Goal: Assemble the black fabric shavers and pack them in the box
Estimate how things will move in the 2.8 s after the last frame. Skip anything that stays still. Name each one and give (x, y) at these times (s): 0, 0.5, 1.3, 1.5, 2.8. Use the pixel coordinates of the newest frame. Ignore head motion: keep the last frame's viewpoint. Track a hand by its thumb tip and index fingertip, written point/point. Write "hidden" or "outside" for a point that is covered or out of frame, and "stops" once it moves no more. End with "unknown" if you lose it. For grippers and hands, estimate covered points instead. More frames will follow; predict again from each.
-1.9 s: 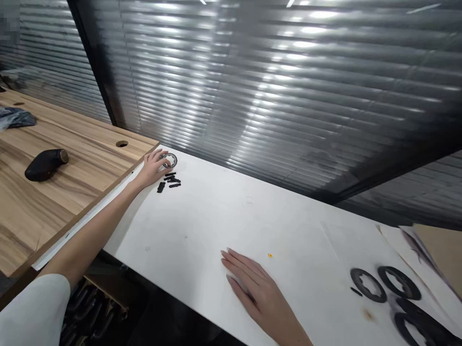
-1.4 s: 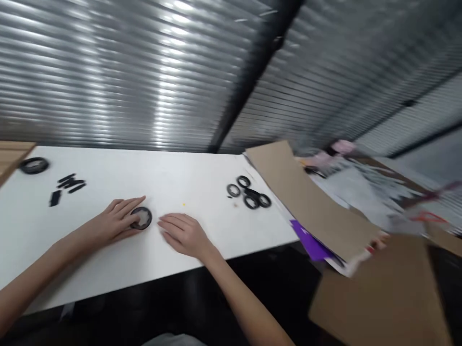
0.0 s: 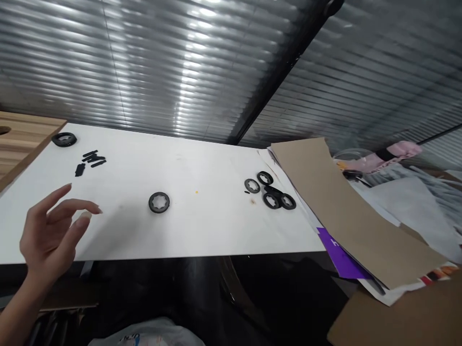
black plastic ring: (159, 202) (159, 202) (166, 187) (164, 185) (166, 181)
left hand: (86, 215)/(65, 184) (142, 221)/(149, 195) (168, 196)/(173, 174) (168, 195)/(174, 168) outside

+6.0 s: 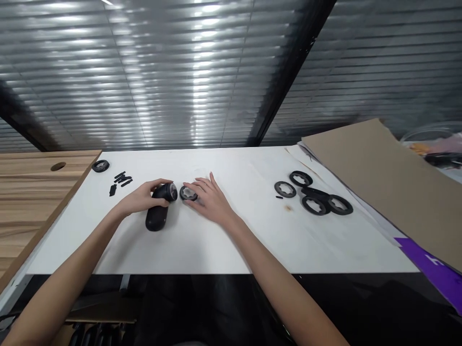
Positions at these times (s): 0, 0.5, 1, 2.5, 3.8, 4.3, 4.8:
black plastic ring: (189, 193) (201, 191) (200, 197) (204, 209) (188, 201) (197, 198) (191, 198)
black fabric shaver body: (160, 206) (187, 219) (183, 218) (192, 230) (184, 213) stops
left hand: (169, 204)/(175, 186) (187, 197)/(203, 192) (190, 191)/(200, 208) (197, 200)/(197, 221) (190, 189)/(187, 197) (192, 189)/(190, 200) (189, 188)/(185, 199)
right hand: (184, 199)/(181, 186) (202, 182)/(195, 186) (198, 185)/(198, 191) (195, 196)/(181, 199) (190, 191)/(176, 190) (195, 186)/(182, 187) (189, 189)/(179, 194)

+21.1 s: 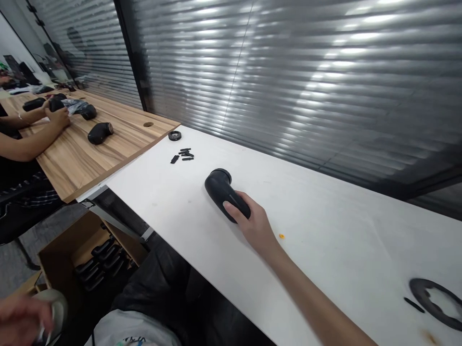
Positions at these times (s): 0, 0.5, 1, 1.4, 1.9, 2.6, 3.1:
black plastic ring: (223, 175) (243, 161) (237, 165) (239, 165) (233, 160) (232, 158) (228, 156)
black fabric shaver body: (225, 195) (239, 185) (237, 184) (241, 186) (243, 182) (241, 179) (236, 174)
right hand: (222, 201)/(223, 197) (230, 195)/(241, 177) (231, 191)/(235, 189) (236, 195)/(239, 188) (242, 195)/(254, 181) (246, 190)/(256, 180) (243, 194)/(256, 179)

